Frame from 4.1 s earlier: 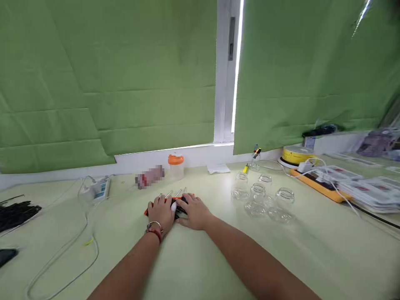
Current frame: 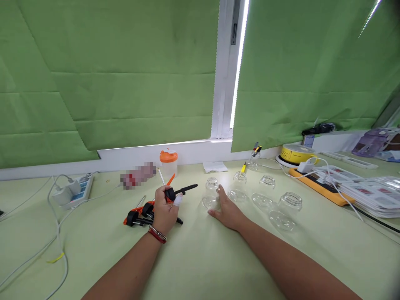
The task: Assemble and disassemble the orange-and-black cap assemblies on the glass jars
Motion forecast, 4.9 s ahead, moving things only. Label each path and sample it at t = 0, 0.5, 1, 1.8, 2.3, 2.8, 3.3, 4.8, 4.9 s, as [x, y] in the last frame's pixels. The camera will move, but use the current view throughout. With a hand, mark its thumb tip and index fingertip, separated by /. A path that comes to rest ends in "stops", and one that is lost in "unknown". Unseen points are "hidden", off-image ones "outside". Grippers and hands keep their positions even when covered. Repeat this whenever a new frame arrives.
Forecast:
orange-and-black cap assembly: hidden [173, 193] [173, 194] [175, 192] [179, 194] [183, 197] [187, 199] [191, 205] [191, 205]
clear glass jar: [212, 194] [211, 195] [211, 195] [210, 193] [216, 193] [206, 202] [208, 202] [211, 205] [211, 205]
right hand: [211, 209]/[220, 185] [241, 258]/[238, 228] [296, 290]/outside [210, 206]/[214, 189] [225, 203]/[218, 183] [219, 210]/[208, 191] [213, 214]/[214, 183] [216, 199]/[212, 191] [216, 198]/[212, 191]

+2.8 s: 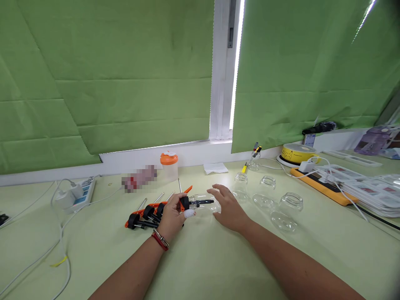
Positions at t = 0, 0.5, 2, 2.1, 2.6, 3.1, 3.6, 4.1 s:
orange-and-black cap assembly: [183, 199] [187, 201] [191, 207] stops
right hand: [219, 212]/[208, 192] [213, 216]/[213, 185] [216, 201]/[212, 192] [216, 200]/[212, 193] [220, 193]/[213, 189] [218, 201]/[211, 191] [221, 192]/[211, 199] [219, 202]/[212, 192]

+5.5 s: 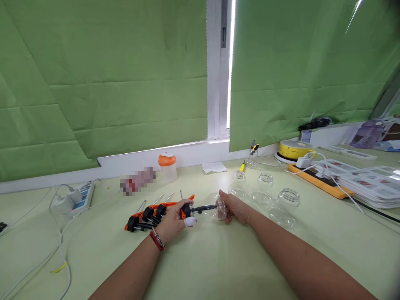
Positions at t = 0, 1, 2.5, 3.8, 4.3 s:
right hand: [220, 190]/[218, 208] [219, 192]/[211, 200] [218, 194]/[212, 201] [219, 192]/[211, 203] [217, 196]/[211, 199]

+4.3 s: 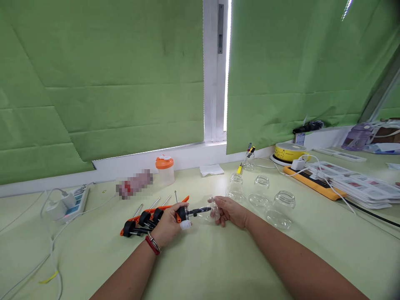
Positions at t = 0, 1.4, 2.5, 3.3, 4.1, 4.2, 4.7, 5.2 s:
right hand: [214, 199]/[208, 202] [214, 208]/[208, 190] [213, 200]/[208, 199] [214, 205]/[207, 196] [213, 200]/[208, 202] stops

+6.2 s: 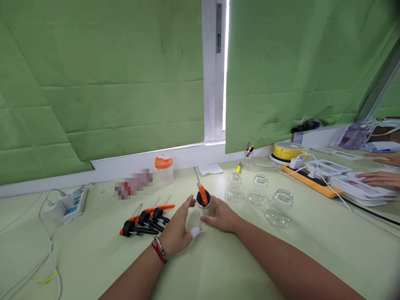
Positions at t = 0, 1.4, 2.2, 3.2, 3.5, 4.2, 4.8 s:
orange-and-black cap assembly: [159, 215] [183, 213] [188, 215] [183, 207] [187, 212] stops
clear glass jar: [234, 188] [234, 188] [222, 189] [214, 201] [206, 208] [206, 211] [206, 212]
left hand: [197, 226]/[192, 196] [188, 220]/[183, 204] [191, 223]/[191, 212] [185, 217]/[186, 202] [190, 222]/[190, 206] [192, 223]/[193, 207] [192, 223]/[194, 209]

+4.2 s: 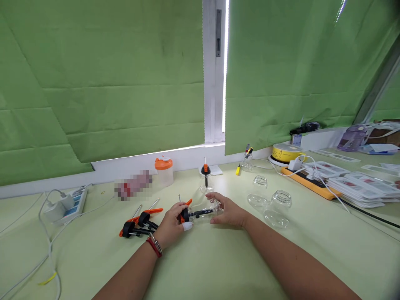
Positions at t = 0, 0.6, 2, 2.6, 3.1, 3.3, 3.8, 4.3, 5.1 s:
right hand: [212, 223]/[207, 197] [210, 208]/[207, 197] unknown

